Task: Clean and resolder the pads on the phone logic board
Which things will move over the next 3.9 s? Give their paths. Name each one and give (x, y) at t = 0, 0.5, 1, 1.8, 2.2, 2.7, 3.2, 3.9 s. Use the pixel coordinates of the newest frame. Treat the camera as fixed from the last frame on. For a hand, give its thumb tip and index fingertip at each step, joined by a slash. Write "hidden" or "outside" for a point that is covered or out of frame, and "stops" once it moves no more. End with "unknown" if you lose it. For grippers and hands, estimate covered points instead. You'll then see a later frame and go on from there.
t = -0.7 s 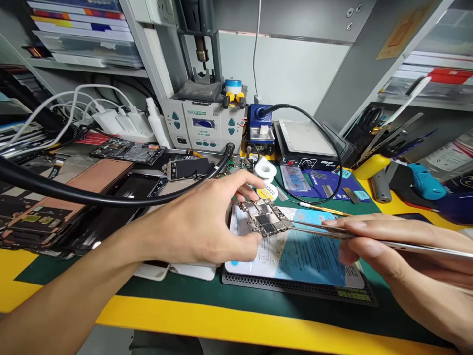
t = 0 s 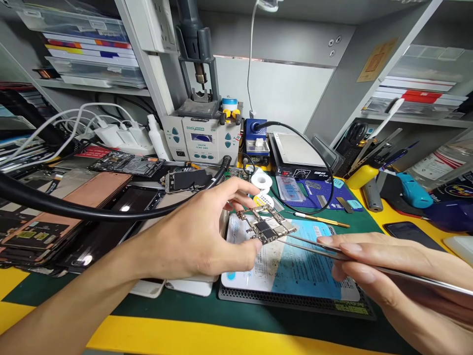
silver metal tweezers: (375, 267) (377, 265) (376, 259) (376, 263) (378, 268) (381, 272) (379, 252) (378, 249)
right hand: (352, 254)/(339, 252) (355, 257)/(346, 247) (346, 248)/(339, 248) (351, 252)/(342, 246) (354, 256)/(343, 253) (351, 262)/(356, 253) (337, 245)/(337, 242) (338, 248)/(340, 246)

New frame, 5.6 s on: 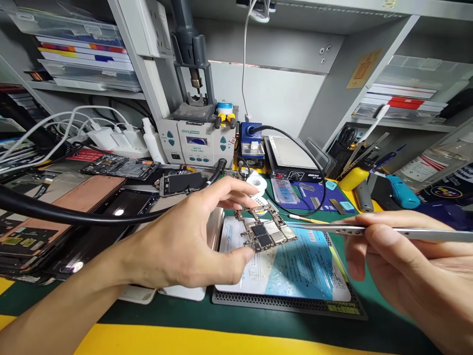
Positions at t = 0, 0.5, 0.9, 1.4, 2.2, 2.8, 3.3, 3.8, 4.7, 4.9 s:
phone logic board: (266, 228) (269, 232) (268, 232) (268, 232) (277, 245) (284, 238) (294, 245) (299, 245) stops
silver metal tweezers: hidden (371, 254) (369, 257) (369, 256) (376, 201) (344, 232) (343, 240) (340, 238) (335, 241) (335, 242)
left hand: (252, 254)/(256, 196) (252, 259)/(258, 197) (246, 258)/(261, 197) (245, 258)/(260, 197) (243, 270)/(268, 211) (258, 263)/(272, 205) (271, 277)/(294, 236) (281, 263)/(302, 263) (293, 264)/(301, 269) (293, 265)/(301, 276)

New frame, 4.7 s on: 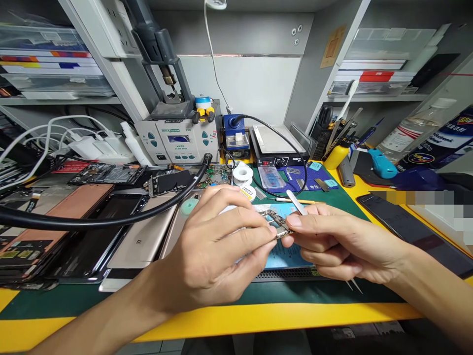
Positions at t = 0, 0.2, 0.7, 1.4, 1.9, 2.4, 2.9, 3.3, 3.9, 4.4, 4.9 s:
phone logic board: (272, 223) (272, 224) (272, 227) (272, 229) (273, 230) (270, 225) (271, 225) (270, 223) (272, 219) (268, 214) (266, 212)
silver metal tweezers: (303, 212) (302, 213) (301, 213) (300, 215) (302, 214) (306, 215) (309, 216) (311, 217) (311, 216) (314, 217) (315, 217)
left hand: (268, 238)/(273, 240) (268, 238)/(273, 246) (268, 237)/(274, 241) (267, 238)/(272, 246) (269, 244)/(277, 244) (264, 246)/(273, 244) (262, 246)/(273, 240) (265, 249)/(273, 244) (260, 248)/(272, 248) (243, 242)/(263, 245) (231, 209)/(240, 208)
right hand: (284, 216)/(291, 248) (285, 218)/(291, 250) (284, 218)/(289, 252) (286, 220)/(292, 256) (287, 224)/(296, 253) (290, 229)/(305, 250) (290, 231)/(311, 244) (288, 231)/(310, 245) (289, 229)/(309, 247) (288, 225)/(313, 240) (286, 230)/(313, 245)

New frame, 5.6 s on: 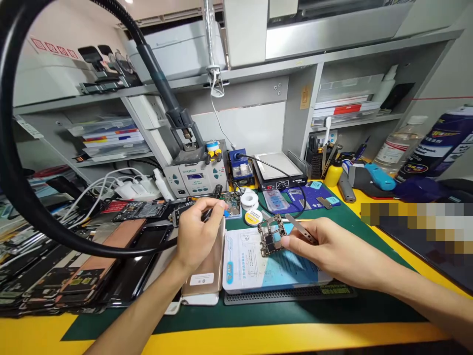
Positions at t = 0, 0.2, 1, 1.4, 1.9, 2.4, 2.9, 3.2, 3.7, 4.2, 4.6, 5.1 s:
phone logic board: (273, 236) (272, 236) (270, 244) (274, 248) (264, 250) stops
silver metal tweezers: (303, 232) (304, 232) (313, 203) (342, 198) (315, 205) (317, 200) (317, 200) (317, 198) (295, 206) (255, 231) (246, 214) (229, 239)
left hand: (224, 202)/(223, 206) (227, 195)/(222, 188) (254, 245)/(256, 222) (262, 265)/(270, 227) (266, 274)/(263, 241) (257, 271)/(258, 237) (255, 266)/(256, 235) (255, 265)/(257, 234) (258, 267)/(254, 234) (247, 241)/(250, 244) (219, 214)/(224, 223) (251, 244)/(256, 240)
right hand: (274, 241)/(301, 256) (278, 242)/(305, 253) (294, 205)/(304, 225) (317, 196)/(343, 230) (294, 200)/(313, 226) (298, 197)/(316, 226) (297, 199)/(309, 224) (294, 201)/(288, 198) (277, 214)/(274, 201) (262, 237)/(252, 239) (265, 220)/(271, 237) (255, 243)/(279, 273)

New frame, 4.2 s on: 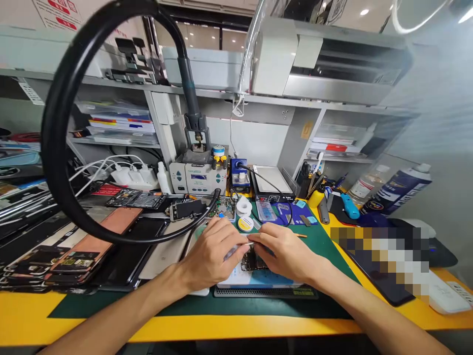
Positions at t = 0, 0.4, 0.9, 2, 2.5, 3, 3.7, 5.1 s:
silver metal tweezers: (250, 238) (247, 223) (233, 242) (208, 217) (220, 226) (222, 228) (226, 237) (229, 231)
gold-handled scalpel: (299, 235) hidden hidden (289, 234) (296, 213) (301, 203) (279, 220) (280, 223)
left hand: (245, 245)/(246, 248) (226, 219)/(228, 227) (252, 248)/(254, 245) (232, 218)/(231, 229) (242, 234)/(242, 239) (242, 238)/(243, 236) (242, 239)/(247, 239) (242, 237)/(246, 241)
right hand: (255, 243)/(245, 243) (263, 230)/(263, 244) (255, 248)/(269, 274) (289, 230)/(288, 228) (293, 210)/(299, 212) (277, 208)/(283, 217) (257, 224)/(266, 235) (253, 233)/(263, 241)

